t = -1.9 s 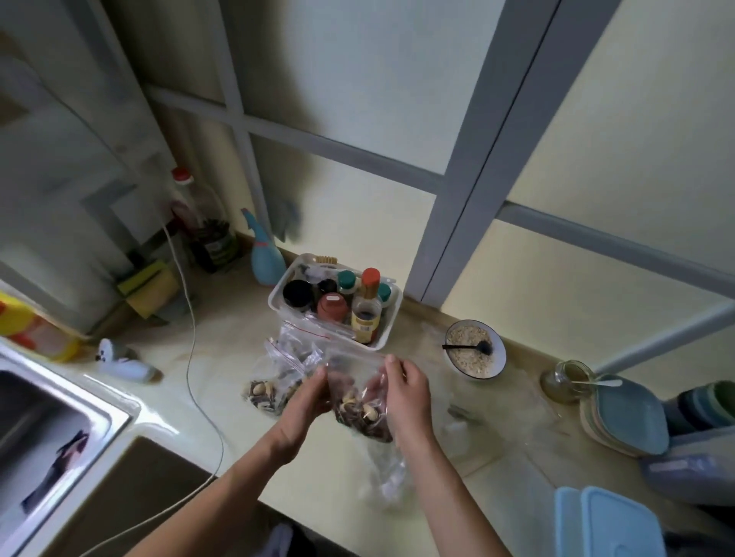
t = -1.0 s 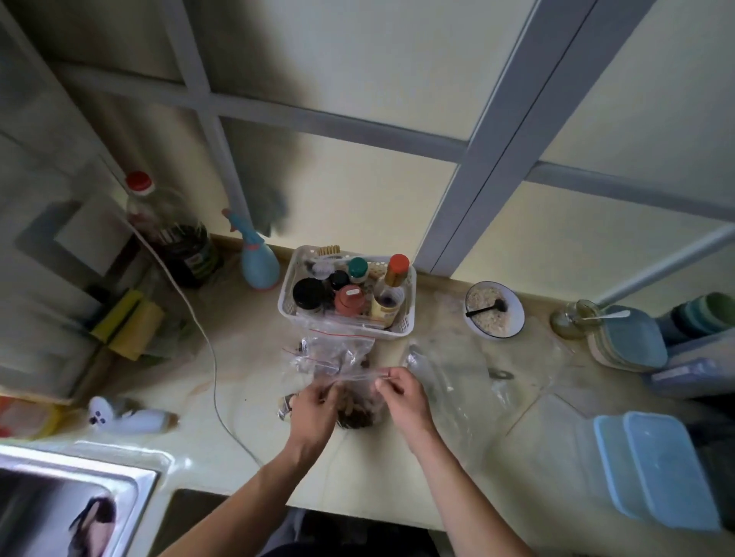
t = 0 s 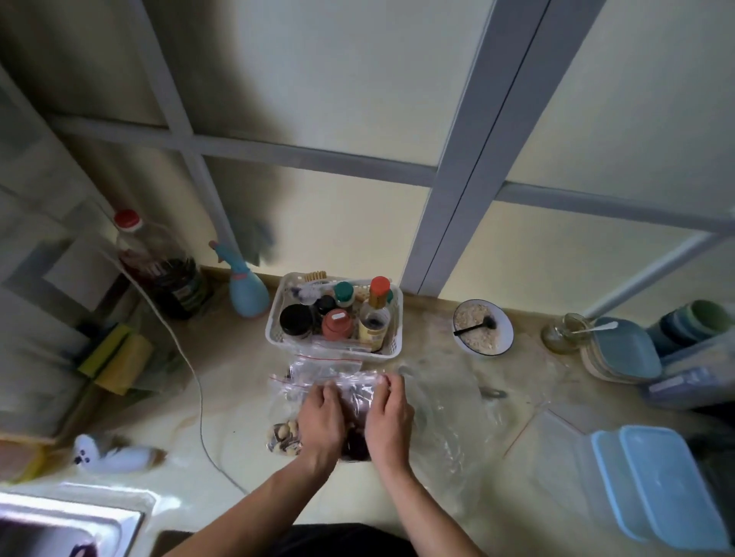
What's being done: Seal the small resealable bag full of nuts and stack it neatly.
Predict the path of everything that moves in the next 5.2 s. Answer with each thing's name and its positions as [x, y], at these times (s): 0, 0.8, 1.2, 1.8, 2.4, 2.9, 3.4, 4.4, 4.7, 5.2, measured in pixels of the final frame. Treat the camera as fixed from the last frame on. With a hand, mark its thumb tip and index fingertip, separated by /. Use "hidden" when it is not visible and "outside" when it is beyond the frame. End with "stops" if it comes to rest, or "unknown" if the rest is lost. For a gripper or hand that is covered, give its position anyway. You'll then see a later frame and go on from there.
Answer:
small clear zip bag of nuts and dark seeds: [356, 418] [347, 412] [350, 415] [362, 436] [383, 455] [382, 453] [388, 443] [392, 431] [399, 431] [399, 426]
left hand: [328, 382]/[343, 397] [313, 358]/[332, 384] [319, 361]/[337, 384] [356, 388]/[358, 402] [381, 407]/[381, 413] [382, 406]/[381, 414] [389, 402]/[389, 414] [391, 402]/[385, 414] [385, 405]/[381, 415] [385, 399]/[380, 404]
right hand: [383, 377]/[378, 381] [380, 365]/[363, 390] [390, 371]/[366, 391] [392, 386]/[383, 403] [395, 403]/[394, 416] [392, 400]/[392, 408] [403, 392]/[401, 400] [398, 392]/[394, 394] [398, 397]/[399, 404] [397, 396]/[393, 400]

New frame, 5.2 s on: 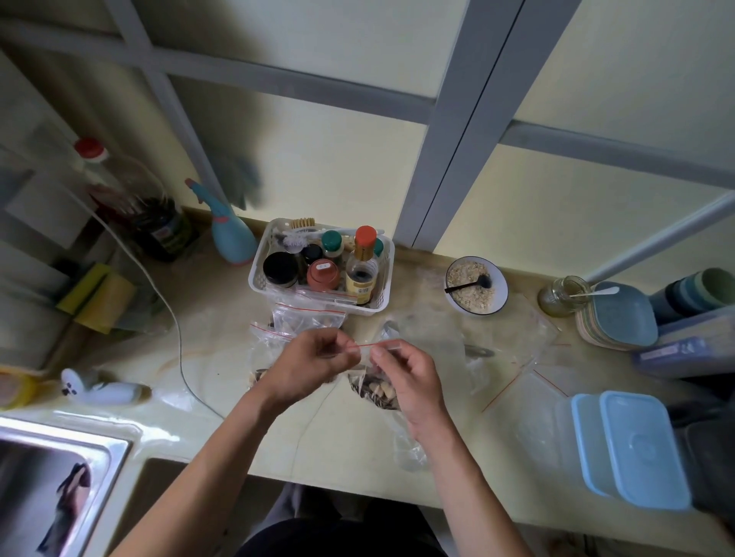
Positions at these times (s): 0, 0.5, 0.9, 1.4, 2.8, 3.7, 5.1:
small clear zip bag of nuts and dark seeds: [373, 380] [372, 371] [367, 368] [348, 368] [349, 369] [353, 375] [356, 377]
left hand: [360, 353]/[354, 358] [345, 343]/[343, 347] [347, 338]/[338, 351] [349, 338]/[343, 342] [357, 350]/[355, 346] [362, 363]/[359, 358] [364, 356]/[356, 363]
right hand: [374, 351]/[370, 354] [391, 341]/[385, 344] [389, 340]/[389, 340] [361, 351]/[366, 352] [365, 351]/[367, 355] [370, 360]/[371, 360] [369, 351]/[372, 356]

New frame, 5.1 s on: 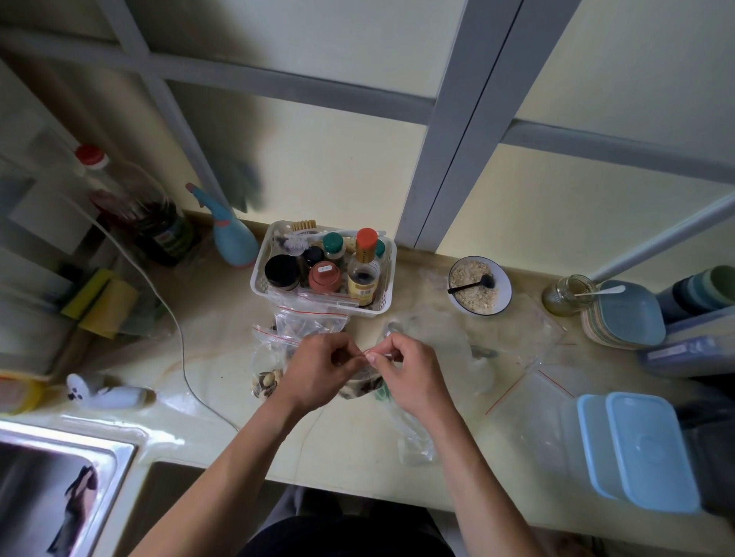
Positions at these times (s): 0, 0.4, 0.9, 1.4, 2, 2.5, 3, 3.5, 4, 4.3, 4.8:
small clear zip bag of nuts and dark seeds: [358, 381] [350, 387] [358, 389] [366, 380] [368, 385] [359, 387] [351, 388] [354, 376] [370, 349] [366, 348] [356, 338]
left hand: [366, 359]/[358, 367] [365, 361]/[358, 368] [365, 359]/[352, 370] [359, 369]/[346, 375] [344, 370]/[344, 373] [358, 366]/[357, 367] [349, 359]/[344, 365] [344, 359]/[342, 353] [320, 330]/[330, 326] [308, 324]/[318, 318] [262, 354]/[269, 320]
right hand: [371, 354]/[374, 359] [377, 355]/[376, 357] [373, 357]/[371, 363] [383, 354]/[381, 358] [394, 358]/[394, 367] [364, 368]/[366, 370] [359, 361]/[365, 373] [345, 368]/[364, 360] [375, 340]/[381, 330] [377, 335]/[382, 323] [368, 339]/[359, 327]

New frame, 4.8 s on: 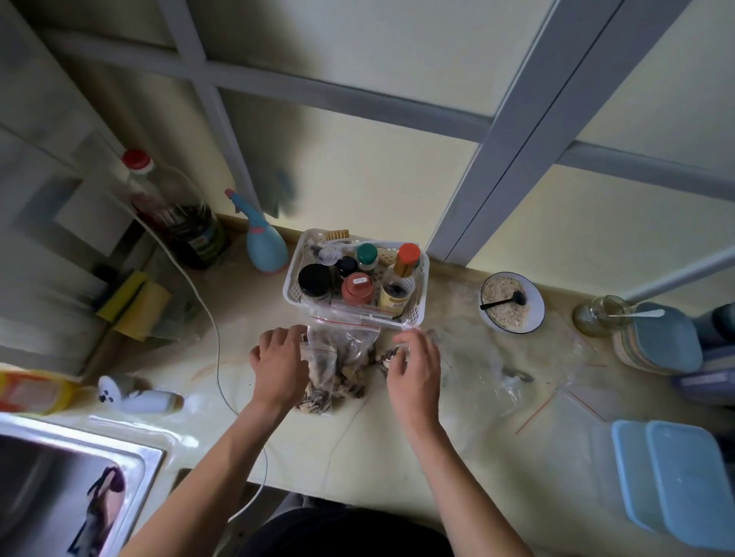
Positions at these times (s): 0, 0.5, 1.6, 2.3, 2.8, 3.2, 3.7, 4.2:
second small clear zip bag of nuts: [296, 377] [334, 387] [362, 410] [361, 409] [364, 432] [365, 424] [369, 403] [369, 404]
left hand: [295, 365]/[302, 331] [315, 384]/[312, 382] [334, 361]/[349, 396] [335, 366]/[343, 397] [376, 392]/[372, 407] [372, 393]/[376, 401] [375, 390]/[371, 394] [371, 385]/[365, 393]
right hand: [404, 355]/[397, 343] [311, 406]/[315, 391] [405, 374]/[373, 401] [399, 375]/[376, 398] [389, 388]/[378, 410] [392, 390]/[388, 403] [382, 389]/[380, 395] [382, 388]/[379, 394]

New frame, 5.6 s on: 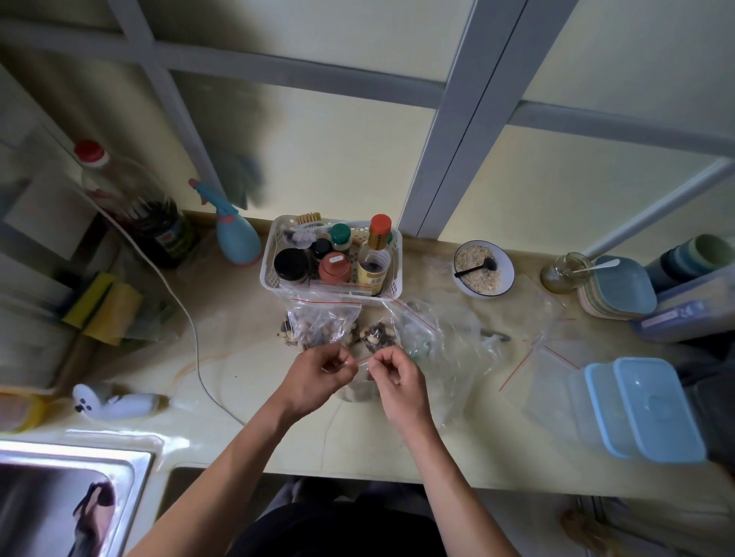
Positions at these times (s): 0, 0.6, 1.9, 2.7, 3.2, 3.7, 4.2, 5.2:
left hand: [354, 367]/[349, 374] [357, 370]/[352, 375] [348, 369]/[344, 373] [354, 370]/[345, 375] [354, 375]/[350, 377] [350, 382]/[347, 382] [352, 374]/[347, 379] [349, 373]/[345, 376]
right hand: [372, 361]/[372, 366] [363, 367]/[364, 374] [361, 370]/[361, 373] [361, 370]/[361, 374] [364, 374]/[364, 379] [357, 377]/[359, 383] stops

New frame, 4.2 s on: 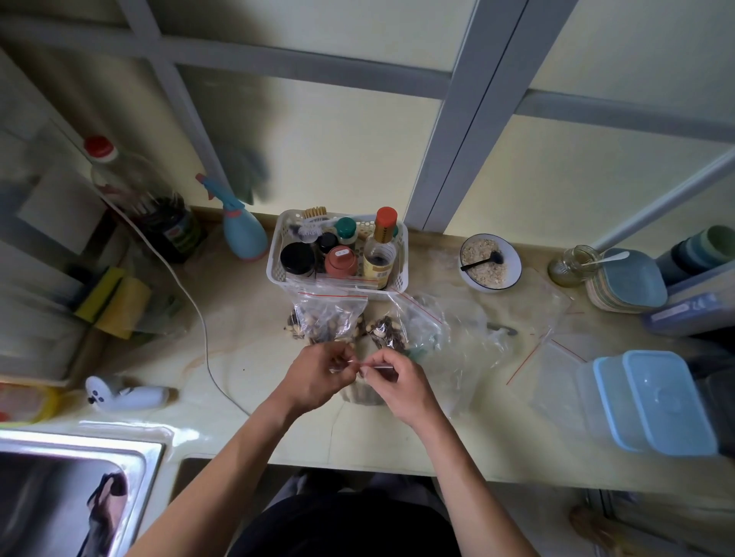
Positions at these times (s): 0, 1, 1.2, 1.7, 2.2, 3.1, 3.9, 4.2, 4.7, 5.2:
left hand: [358, 367]/[353, 371] [355, 365]/[351, 368] [355, 365]/[353, 367] [352, 365]/[351, 366] [352, 366]/[348, 374] [352, 367]/[350, 373] [358, 373]/[356, 374] [352, 372]/[351, 374] [361, 365]/[356, 371] [362, 394]/[361, 386]
right hand: [364, 368]/[365, 371] [364, 370]/[366, 376] [366, 367]/[368, 373] [360, 369]/[361, 370] [366, 364]/[370, 373] [363, 371]/[365, 368] [364, 374]/[364, 378] [372, 377]/[370, 379] [372, 373]/[372, 377] [383, 371]/[382, 376]

